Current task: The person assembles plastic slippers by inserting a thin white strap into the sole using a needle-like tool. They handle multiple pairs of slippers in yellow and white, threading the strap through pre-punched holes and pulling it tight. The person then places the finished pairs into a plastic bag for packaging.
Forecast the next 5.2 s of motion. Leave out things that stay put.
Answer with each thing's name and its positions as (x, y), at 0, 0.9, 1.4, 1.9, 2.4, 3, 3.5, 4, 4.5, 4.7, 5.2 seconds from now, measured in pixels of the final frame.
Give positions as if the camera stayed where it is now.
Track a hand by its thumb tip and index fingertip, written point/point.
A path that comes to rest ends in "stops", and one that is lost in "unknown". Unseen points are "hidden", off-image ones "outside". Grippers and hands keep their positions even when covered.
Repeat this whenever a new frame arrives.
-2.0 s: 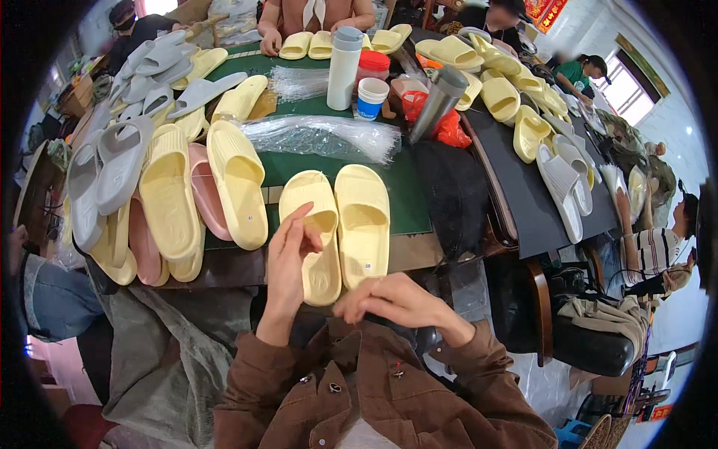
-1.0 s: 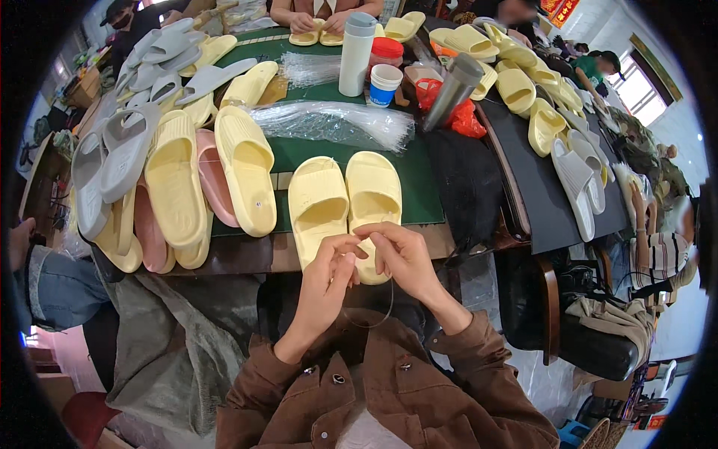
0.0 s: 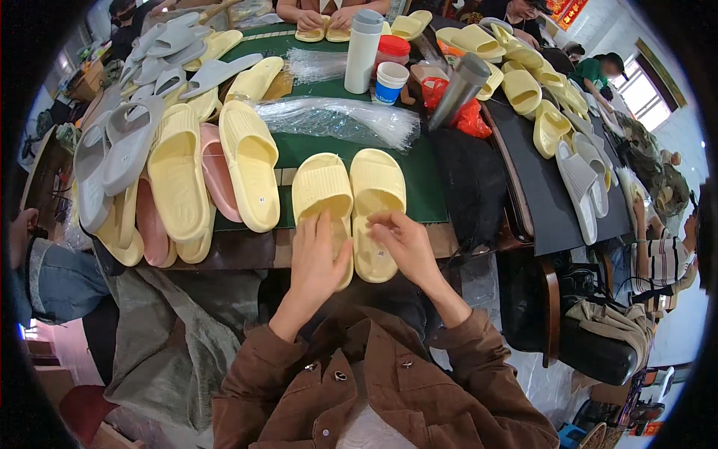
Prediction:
yellow slipper: (323, 213) (322, 215) (323, 215) (324, 215) (325, 216) (325, 216) (331, 218) (336, 237) stops
thin clear plastic tie: hidden hidden hidden hidden hidden (346, 155) (359, 156) (357, 144) (350, 146) stops
left hand: (347, 242)/(326, 214) (359, 214)/(345, 208) (364, 206)/(347, 213) (365, 200)/(343, 207) (364, 202)/(346, 205) (365, 202)/(347, 210) (372, 233)/(354, 223) (352, 142)/(348, 136) (352, 151)/(349, 150) (351, 151)/(349, 152) (344, 152)/(346, 154)
right hand: (377, 228)/(374, 217) (356, 205)/(361, 193) (382, 201)/(379, 193) (351, 152)/(368, 155) (354, 152)/(360, 152) (346, 143)/(350, 143) (360, 143)/(362, 143) (363, 137)/(365, 133) (355, 145)/(357, 141) (356, 146)/(357, 142) (359, 152)/(358, 149)

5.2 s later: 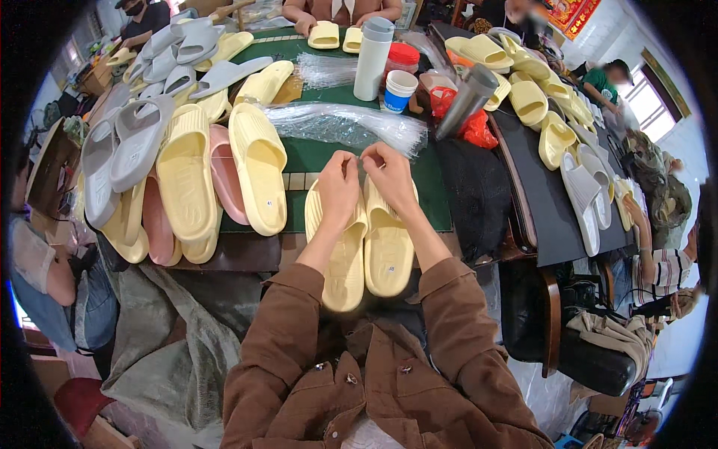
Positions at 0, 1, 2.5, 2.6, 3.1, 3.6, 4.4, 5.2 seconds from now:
thin clear plastic tie: (359, 157) (356, 159) (363, 163) (366, 163) (358, 153) (372, 155) (450, 196) hidden
left hand: (352, 159)/(354, 161) (354, 162)/(351, 156) (362, 166)/(358, 167) (364, 170)/(359, 170) (340, 156)/(345, 152) (338, 152)/(347, 154) (349, 156)/(354, 157) (349, 157)/(356, 162)
right hand: (367, 159)/(366, 157) (364, 155)/(360, 154) (367, 153)/(364, 148) (372, 149)/(367, 149) (394, 138)/(381, 143) (419, 135)/(408, 136) (537, 193)/(528, 191) (580, 213)/(581, 215)

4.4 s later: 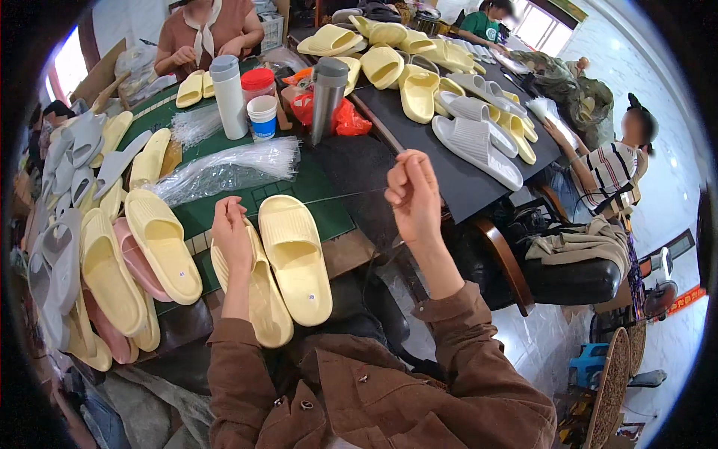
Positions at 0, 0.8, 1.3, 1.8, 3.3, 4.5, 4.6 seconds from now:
yellow slipper: (258, 283) (258, 283) (258, 283) (258, 283) (258, 283) (220, 235) (220, 234)
yellow slipper: (294, 256) (294, 256) (294, 256) (294, 256) (294, 256) (252, 220) (252, 219)
light gray slipper: (475, 148) (473, 145) (438, 167) (448, 154) (445, 173) (449, 167) (450, 167)
light gray slipper: (473, 118) (473, 118) (473, 118) (473, 118) (410, 145) stops
left hand: (232, 201)/(238, 199) (233, 202)/(242, 203) (234, 203)/(243, 203) (233, 204)/(242, 204) (273, 294)/(270, 277) (265, 243)/(246, 218) (265, 243)/(247, 218)
right hand: (414, 157)/(403, 160) (486, 151)/(489, 152) (458, 176)/(463, 180) (479, 150)/(478, 149) (462, 158)/(471, 157) stops

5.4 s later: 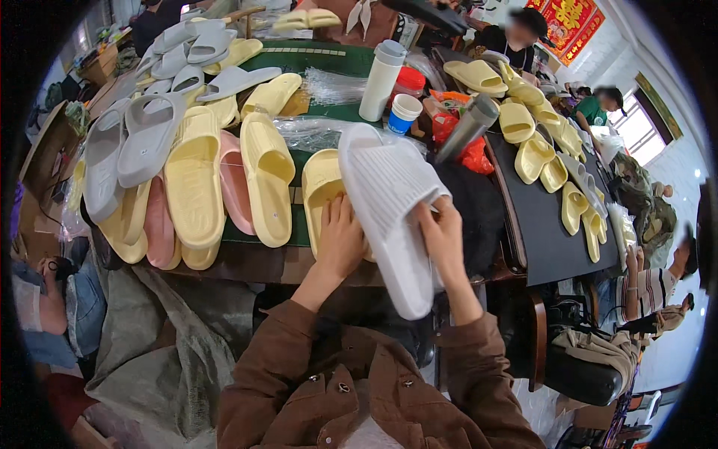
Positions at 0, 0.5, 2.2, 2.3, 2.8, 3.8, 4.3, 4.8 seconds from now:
light gray slipper: (390, 213) (364, 195) (332, 174) (331, 175) (330, 181) (333, 190) stops
light gray slipper: (404, 152) (414, 183) (396, 193) stops
thin clear plastic tie: hidden hidden (445, 201) (473, 213) (412, 203) (369, 229) (346, 292) (423, 233)
left hand: (369, 231)/(368, 202) (365, 228)/(362, 207) (341, 225)/(346, 194) (351, 225)/(356, 195) (365, 224)/(362, 199) (287, 195)/(295, 172) (312, 206)/(309, 199) (330, 192)/(329, 180)
right hand: (422, 203)/(423, 202) (394, 189)/(398, 200) (494, 194)/(488, 186) (547, 205)/(539, 193) (441, 196)/(436, 190) (391, 238)/(390, 230) (432, 251)/(430, 243) (414, 220)/(413, 212)

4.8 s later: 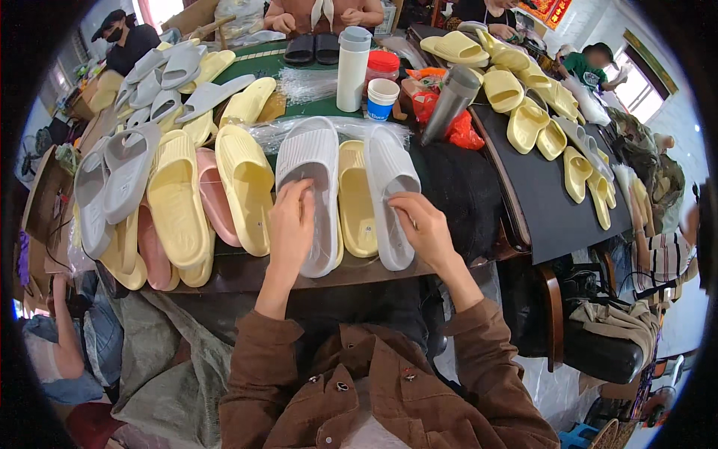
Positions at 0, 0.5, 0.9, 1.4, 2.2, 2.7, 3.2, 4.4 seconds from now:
light gray slipper: (309, 191) (309, 189) (314, 196) (316, 199) (315, 201) (317, 198) (312, 203) (310, 209)
light gray slipper: (393, 194) (394, 193) (377, 194) (378, 195) (383, 208) stops
left hand: (308, 193)/(306, 181) (358, 185)/(319, 174) (375, 215)/(334, 185) (368, 214)/(338, 189) (363, 198)/(339, 174) (368, 199)/(340, 175) (353, 199)/(333, 171) (369, 206)/(329, 187)
right hand: (400, 208)/(397, 201) (393, 190)/(386, 178) (368, 205)/(368, 198) (368, 197)/(369, 201) (395, 164)/(391, 162) (355, 126)/(362, 126) (325, 132)/(323, 133) (316, 150)/(319, 149)

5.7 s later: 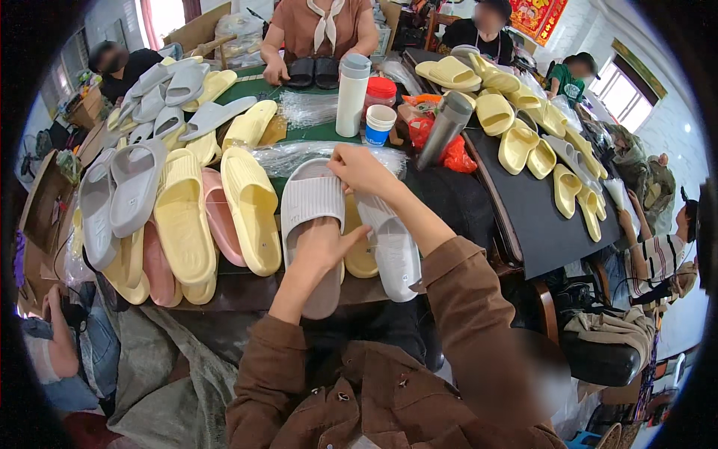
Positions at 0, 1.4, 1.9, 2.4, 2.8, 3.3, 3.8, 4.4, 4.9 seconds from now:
light gray slipper: (313, 229) (332, 236) (332, 236) (332, 236) (332, 236) (332, 236) (332, 236) (332, 236) (314, 222)
thin clear plastic tie: hidden (343, 170) (340, 171) (348, 167) (377, 146) (399, 125) hidden hidden hidden
left hand: (368, 232)/(331, 212) (335, 173)/(334, 172) (337, 174)/(335, 172) (336, 177)/(334, 176) (335, 179)/(332, 177) (304, 128)/(302, 121) (302, 165)/(300, 141) (337, 268)/(339, 236) (350, 253)/(335, 214)
right hand: (329, 164)/(335, 167) (353, 167)/(349, 162) (346, 172)/(345, 168) (363, 156)/(360, 154) (454, 108)/(448, 109) (528, 128)/(522, 126) (407, 158)/(405, 158) (412, 192)/(414, 178) (406, 239)/(409, 202)

